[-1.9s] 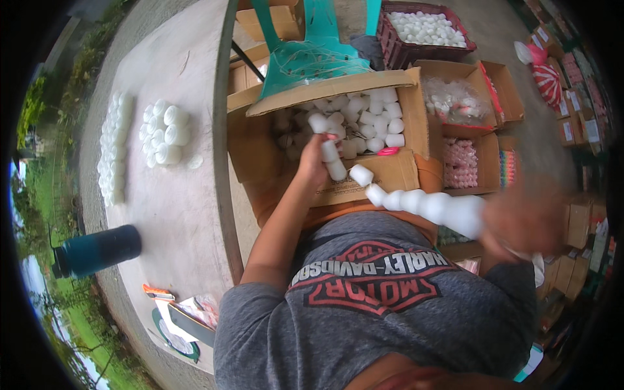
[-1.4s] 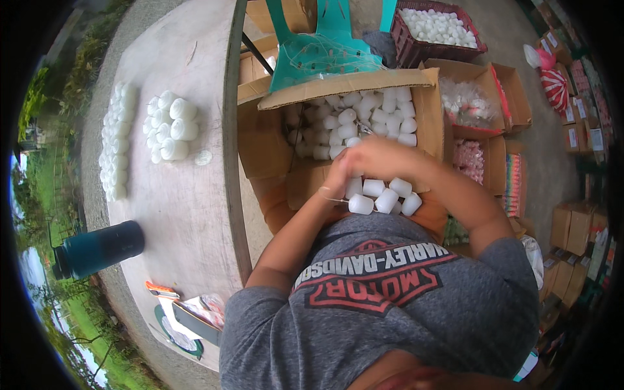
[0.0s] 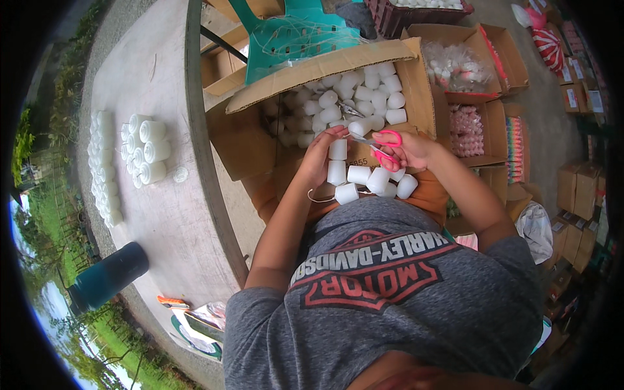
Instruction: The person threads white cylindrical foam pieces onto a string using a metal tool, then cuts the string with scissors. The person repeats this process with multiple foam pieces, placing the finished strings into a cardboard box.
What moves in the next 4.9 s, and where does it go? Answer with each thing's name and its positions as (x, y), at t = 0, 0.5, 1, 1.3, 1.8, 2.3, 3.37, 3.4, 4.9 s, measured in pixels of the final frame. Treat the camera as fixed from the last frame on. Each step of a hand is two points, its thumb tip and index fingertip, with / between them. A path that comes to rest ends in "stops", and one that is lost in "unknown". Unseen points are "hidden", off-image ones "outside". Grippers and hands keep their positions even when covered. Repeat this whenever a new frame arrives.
pink-handled scissors: (377, 145) (358, 139) (374, 136) (381, 140) (374, 138) (374, 149) (376, 121) (377, 120) (377, 141)
white cylindrical piece: (338, 149) (341, 150) (339, 145) (338, 156) (360, 146) (375, 146) (364, 127) (361, 132) hidden
white cylindrical piece: (336, 173) (338, 172) (341, 170) (342, 168) (345, 166) (348, 166) (349, 161) (349, 161) (347, 153)
left hand: (337, 134)/(344, 127) (340, 134)/(340, 126) (344, 138)/(325, 125) (346, 164)/(329, 150) (337, 176)/(349, 154) (358, 174)/(355, 155) (349, 143)/(355, 149) (347, 143)/(354, 148) (349, 136)/(358, 139)
right hand: (372, 135)/(374, 155) (352, 127)/(360, 148) (369, 130)/(369, 144) (378, 129)/(373, 148) (364, 158)/(370, 131) (363, 160)/(368, 131) (360, 134)/(369, 107) (361, 131)/(371, 105) (369, 157)/(377, 153)

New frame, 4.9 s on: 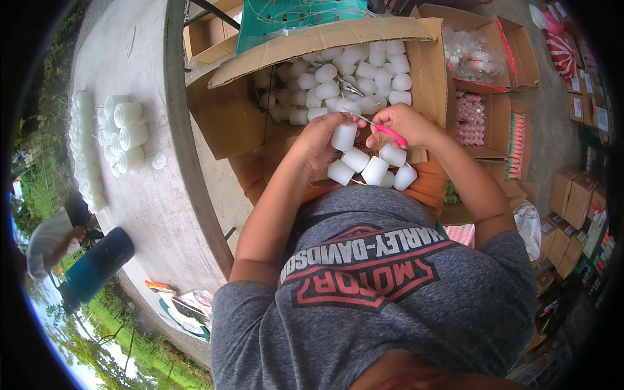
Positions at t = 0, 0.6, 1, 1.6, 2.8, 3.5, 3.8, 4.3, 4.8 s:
pink-handled scissors: (378, 127) (384, 115) (381, 118) (382, 118) (381, 125) (380, 135) (373, 134) (374, 133) (388, 115)
white cylindrical piece: (344, 136) (338, 118) (345, 121) (353, 127) (341, 115) (337, 112) (340, 111) (343, 111) (293, 89)
left hand: (348, 118)/(357, 121) (328, 103)/(337, 104) (340, 106)/(346, 102) (361, 141)/(350, 103) (347, 120)/(338, 104) (336, 112)/(330, 101) (341, 111)/(335, 99) (344, 110)/(338, 99) (304, 87)/(290, 78)
right hand: (368, 142)/(376, 138) (367, 118)/(368, 119) (360, 131)/(366, 102) (364, 125)/(368, 99) (369, 134)/(374, 109) (381, 155)/(390, 135) (372, 157)/(387, 133) (376, 156)/(387, 133) (382, 134)/(398, 116)

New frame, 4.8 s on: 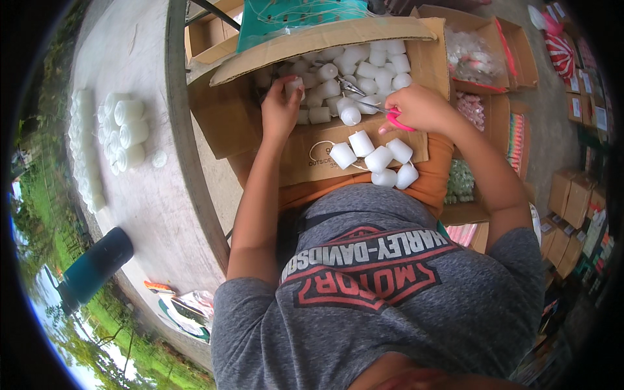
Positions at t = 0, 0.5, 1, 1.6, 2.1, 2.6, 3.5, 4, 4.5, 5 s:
string of white cylindrical pieces: (376, 159) (376, 164) (369, 166) (371, 162) (367, 161) (379, 169) (379, 169) (348, 135) (325, 111) hidden
pink-handled scissors: (389, 114) (387, 144) (377, 171) (395, 149) (384, 149) (386, 143) (383, 102) (385, 100) (377, 37) (400, 2)
large open cardboard box of white pieces: (320, 95) (320, 95) (320, 95) (320, 95) (320, 95) (320, 95) (326, 83) (327, 75) (315, 28) outside
white cylindrical piece: (343, 155) (343, 159) (342, 163) (344, 128) (346, 125) (340, 110) hidden hidden hidden hidden
left hand: (306, 86)/(292, 77) (369, 154)/(360, 134) (360, 152)/(356, 139) (346, 129)/(343, 111) (348, 125)/(345, 109) (332, 106)/(330, 95) (335, 162)/(324, 159) (334, 126)/(334, 107) (326, 104)/(324, 92) (343, 99)/(336, 96)
right hand: (383, 133)/(399, 115) (392, 150)/(384, 137) (386, 188)/(375, 161) (398, 169)/(401, 141) (386, 171)/(390, 140) (386, 158)/(392, 134) (388, 107)/(385, 92) (386, 102)/(389, 89) (370, 41)/(378, 25) (382, 2)/outside

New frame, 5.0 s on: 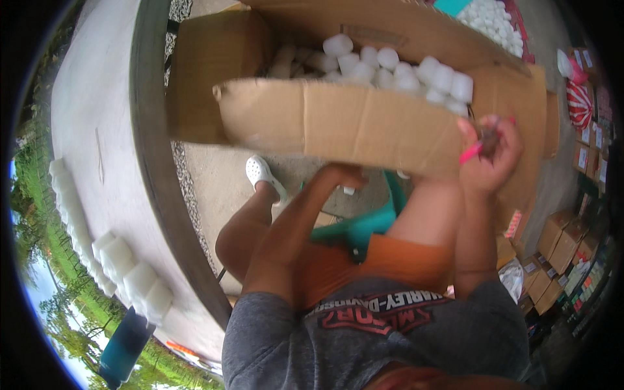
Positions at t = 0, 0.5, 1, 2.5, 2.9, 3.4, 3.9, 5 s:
string of white cylindrical pieces: hidden hidden hidden (367, 367) outside (366, 315) (367, 288) outside
pink-handled scissors: (483, 144) (500, 179) (503, 171) (451, 184) (464, 240) (420, 266) (404, 209) (433, 275)
large open cardboard box of white pieces: (356, 90) (335, 111) (332, 124) (366, 125) (383, 172) (367, 171) (360, 171) (360, 171)
left hand: (366, 179)/(357, 168) (352, 143)/(342, 143) (352, 149)/(342, 151) (400, 331)/(370, 331) outside (355, 234)/(376, 221) (364, 208)/(374, 217) outside
right hand: (458, 124)/(490, 118) (474, 176)/(506, 170) (471, 167)/(502, 158) (456, 185)/(464, 182) (463, 237)/(467, 243) (418, 265)/(420, 265) (378, 217)/(397, 194) (405, 298)/(401, 264)

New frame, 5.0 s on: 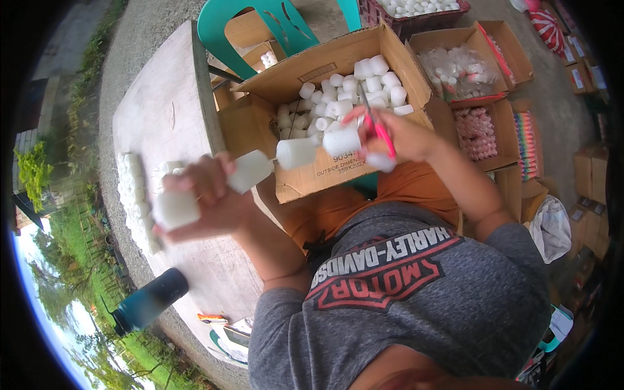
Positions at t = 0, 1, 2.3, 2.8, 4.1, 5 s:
string of white cylindrical pieces: (293, 154) (322, 144) (314, 148) (316, 144) hidden (317, 140)
pink-handled scissors: (376, 126) (385, 93) (372, 102) (343, 116) (214, 242) (214, 242)
orange utility knife: (212, 318) (212, 318) (212, 318) (212, 318) (217, 310) (359, 157)
left hand: (157, 224)/(186, 184) (335, 151)/(321, 139) (336, 152)/(314, 148) (340, 148)/(320, 152) (352, 127)/(337, 124) (341, 142)/(322, 145)
right hand: (363, 149)/(348, 125) (372, 99)/(358, 74) (364, 100)/(363, 86) (348, 122)/(332, 102) (221, 305)/(218, 309) (370, 166)/(355, 152)

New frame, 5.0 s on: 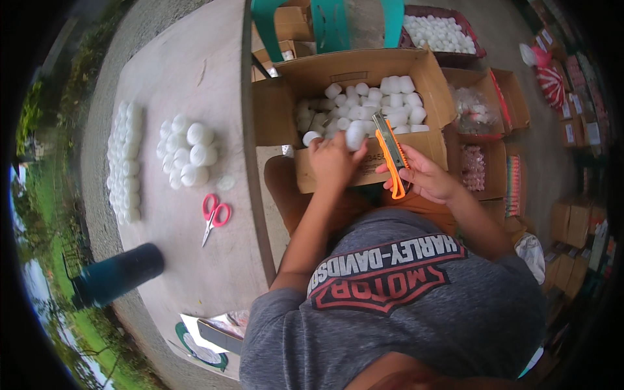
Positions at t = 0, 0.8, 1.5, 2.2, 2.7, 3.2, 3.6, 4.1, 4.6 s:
orange utility knife: (391, 154) (398, 123) (378, 156) (381, 150) (379, 149) (382, 142) (379, 149) (384, 149) (385, 142)
left hand: (364, 143)/(345, 142) (364, 145)/(340, 148) (365, 148)/(340, 149) (349, 154)/(339, 148) (358, 157)/(339, 149) (362, 153)/(339, 148) (358, 158)/(339, 149) (359, 155)/(339, 149) (362, 152)/(339, 148)
right hand: (399, 165)/(383, 152) (412, 133)/(390, 134) (369, 166)/(376, 138) (371, 160)/(367, 131) (371, 158)/(367, 134) (374, 150)/(369, 131) (371, 158)/(367, 136) (373, 156)/(366, 137) (374, 148)/(369, 128)

